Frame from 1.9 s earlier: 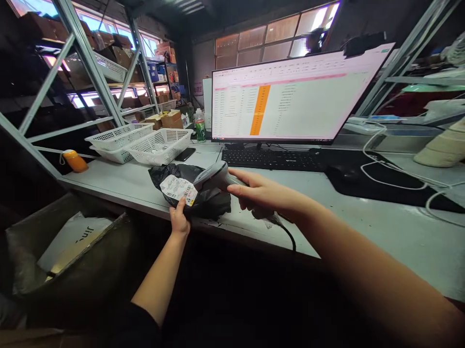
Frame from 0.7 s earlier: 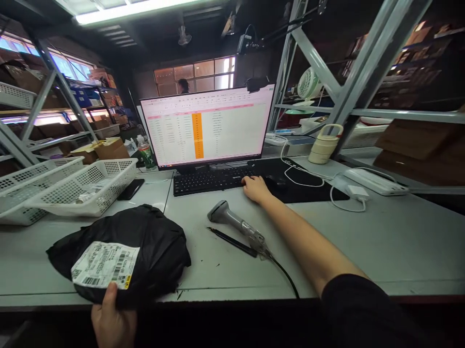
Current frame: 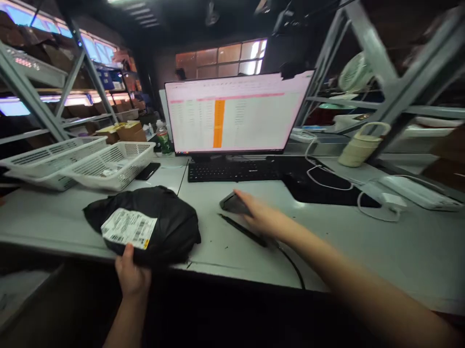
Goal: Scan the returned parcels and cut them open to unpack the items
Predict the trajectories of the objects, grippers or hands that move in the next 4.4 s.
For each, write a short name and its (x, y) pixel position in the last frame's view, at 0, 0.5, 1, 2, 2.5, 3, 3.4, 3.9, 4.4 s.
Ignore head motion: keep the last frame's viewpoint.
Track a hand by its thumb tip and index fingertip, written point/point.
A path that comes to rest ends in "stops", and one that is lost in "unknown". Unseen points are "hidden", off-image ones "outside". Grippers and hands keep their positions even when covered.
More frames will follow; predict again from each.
black plastic mailer bag: (145, 226) (157, 226) (136, 222) (164, 242) (183, 258) (181, 255) (180, 266) (179, 267) (173, 282)
thin black craft knife: (243, 230) (228, 220) (239, 205) (193, 223) (200, 219) (195, 218) (206, 209) (219, 214) (234, 219)
left hand: (132, 240)/(133, 234) (125, 234)/(132, 223) (101, 206)/(107, 198) (168, 216)/(167, 222) (185, 223)/(180, 224) (177, 217)/(174, 229) (169, 232)/(151, 245) (167, 230)/(156, 243) (169, 226)/(155, 241)
right hand: (246, 211)/(236, 188) (239, 231)/(228, 214) (238, 214)/(229, 209) (189, 235)/(187, 220) (194, 224)/(194, 217) (201, 224)/(199, 224) (216, 209)/(213, 212) (208, 212)/(205, 208) (162, 271)/(178, 257)

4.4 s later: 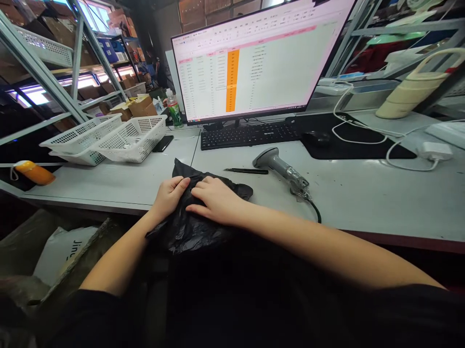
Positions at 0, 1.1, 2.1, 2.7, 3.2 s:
black plastic mailer bag: (195, 217) (161, 190) (160, 168) stops
grey handheld barcode scanner: (280, 168) (280, 168) (280, 168) (284, 167) (285, 154)
white and yellow zip bag: hidden (192, 182) (217, 186) (223, 185) (221, 187)
left hand: (188, 178)/(178, 190) (165, 173)/(166, 170) (202, 198)/(198, 175) (199, 204)/(194, 181) (198, 203)/(194, 181)
right hand: (186, 210)/(197, 203) (198, 182)/(187, 176) (242, 154)/(232, 163) (272, 166)/(283, 147) (285, 163)/(273, 144)

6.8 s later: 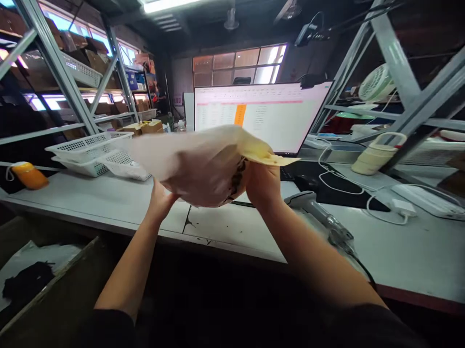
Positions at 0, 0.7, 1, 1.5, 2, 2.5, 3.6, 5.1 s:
white and yellow zip bag: (207, 164) (203, 212) (201, 212) (239, 263) (218, 221) (207, 262) (251, 309) (268, 326)
beige garment: hidden hidden hidden hidden hidden hidden (253, 298) (254, 312)
right hand: (245, 149)/(237, 137) (247, 187)/(246, 189) (267, 191)/(259, 200) (263, 243)/(265, 261) (291, 186)/(291, 200) (228, 244)/(220, 239) (248, 346)/outside (252, 296)/(251, 303)

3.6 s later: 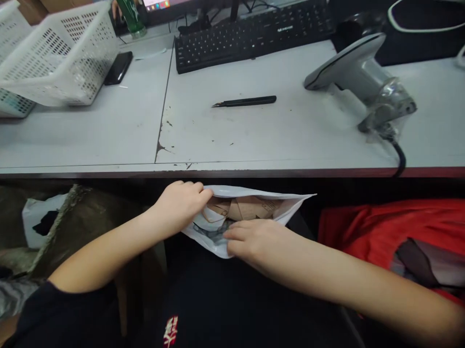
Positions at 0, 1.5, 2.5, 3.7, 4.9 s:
white and yellow zip bag: (240, 218) (257, 225) (250, 217) (243, 219) (239, 221)
left hand: (204, 201)/(204, 196) (234, 229)/(242, 202) (222, 210)/(214, 211) (220, 207)/(218, 209) (202, 196)/(203, 180)
right hand: (235, 246)/(237, 256) (243, 204)/(242, 208) (254, 209)/(238, 205) (256, 207)/(242, 202) (235, 232)/(236, 232)

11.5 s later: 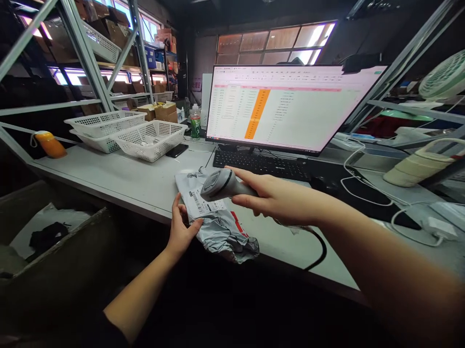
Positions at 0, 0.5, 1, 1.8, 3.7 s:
grey handheld barcode scanner: (234, 188) (221, 191) (222, 190) (214, 184) (244, 216)
grey mailer parcel with red patch: (215, 217) (215, 219) (211, 221) (204, 225) (173, 195)
right hand: (233, 197)/(221, 171) (222, 200)/(208, 174) (224, 198)/(211, 173) (213, 194)/(201, 175) (288, 170)/(287, 163)

